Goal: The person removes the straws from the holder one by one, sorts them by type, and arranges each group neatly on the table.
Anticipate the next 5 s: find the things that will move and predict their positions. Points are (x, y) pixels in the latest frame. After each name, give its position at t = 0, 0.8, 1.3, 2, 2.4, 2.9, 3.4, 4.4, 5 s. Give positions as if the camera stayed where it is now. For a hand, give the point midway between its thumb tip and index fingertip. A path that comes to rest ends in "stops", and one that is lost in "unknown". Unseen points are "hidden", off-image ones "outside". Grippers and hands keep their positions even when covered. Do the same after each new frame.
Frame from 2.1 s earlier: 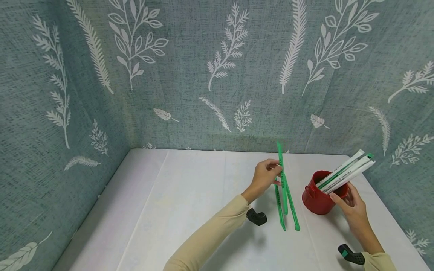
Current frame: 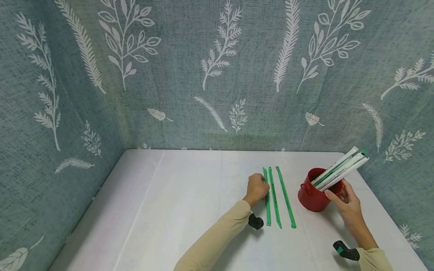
green wrapped straw: (334, 171) (334, 171) (334, 171) (334, 171) (334, 171) (334, 171) (334, 168) (343, 174) (342, 174)
left hand: (259, 181) (260, 180) (268, 177) (299, 167) (319, 165) (328, 170) (326, 170) (329, 175) (329, 176)

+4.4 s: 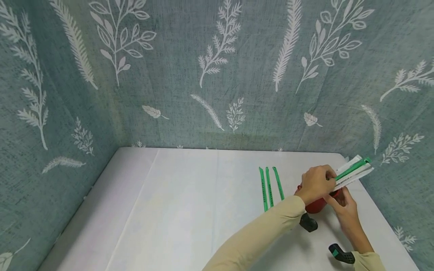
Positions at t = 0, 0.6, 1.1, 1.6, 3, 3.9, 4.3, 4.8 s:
green wrapped straw: (341, 176) (340, 177) (332, 165) (325, 155) (301, 159) (282, 168) (280, 171) (275, 175)
left hand: (327, 177) (327, 179) (323, 166) (319, 152) (295, 148) (276, 155) (274, 158) (269, 161)

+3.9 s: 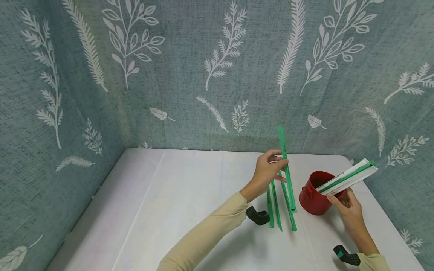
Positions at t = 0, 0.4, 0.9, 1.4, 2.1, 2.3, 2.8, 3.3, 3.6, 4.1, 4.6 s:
green wrapped straw: (287, 169) (284, 171) (279, 176) (274, 179) (269, 184) (267, 185) (264, 187) (263, 190) (263, 192) (263, 194) (262, 196)
left hand: (280, 156) (278, 159) (273, 162) (269, 165) (264, 170) (262, 171) (258, 174) (257, 177) (257, 180) (257, 183) (256, 184)

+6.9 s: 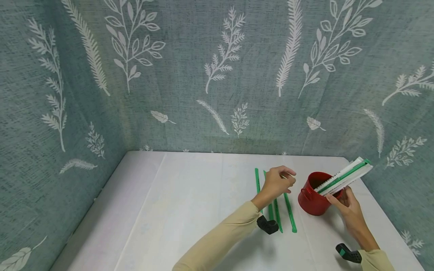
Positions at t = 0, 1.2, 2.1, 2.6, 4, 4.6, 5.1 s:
green wrapped straw: (342, 177) (342, 177) (345, 179) (344, 178) (329, 159) (321, 155) (318, 156)
left hand: (289, 177) (322, 176) (330, 183) (329, 181) (322, 160) (314, 152) (311, 152)

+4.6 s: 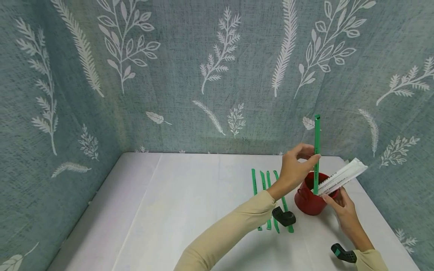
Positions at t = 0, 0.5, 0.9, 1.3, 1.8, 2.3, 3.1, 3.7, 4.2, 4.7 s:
green wrapped straw: (317, 155) (314, 157) (307, 161) (297, 166) (283, 168) (275, 172) (261, 179) (253, 183) (249, 188) (247, 192)
left hand: (310, 153) (307, 153) (301, 154) (292, 157) (277, 158) (269, 162) (256, 167) (249, 172) (245, 177) (243, 181)

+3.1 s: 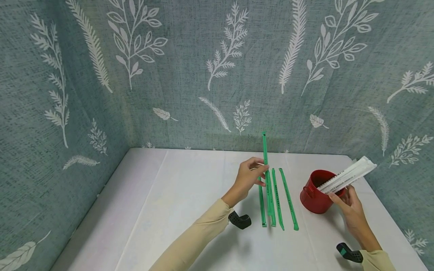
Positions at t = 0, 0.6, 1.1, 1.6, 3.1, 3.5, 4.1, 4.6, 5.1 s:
green wrapped straw: (267, 175) (259, 179) (254, 184) (253, 188) (253, 195) stops
left hand: (262, 164) (255, 169) (250, 174) (248, 178) (247, 184) (246, 182) (257, 174) (276, 169) (294, 167)

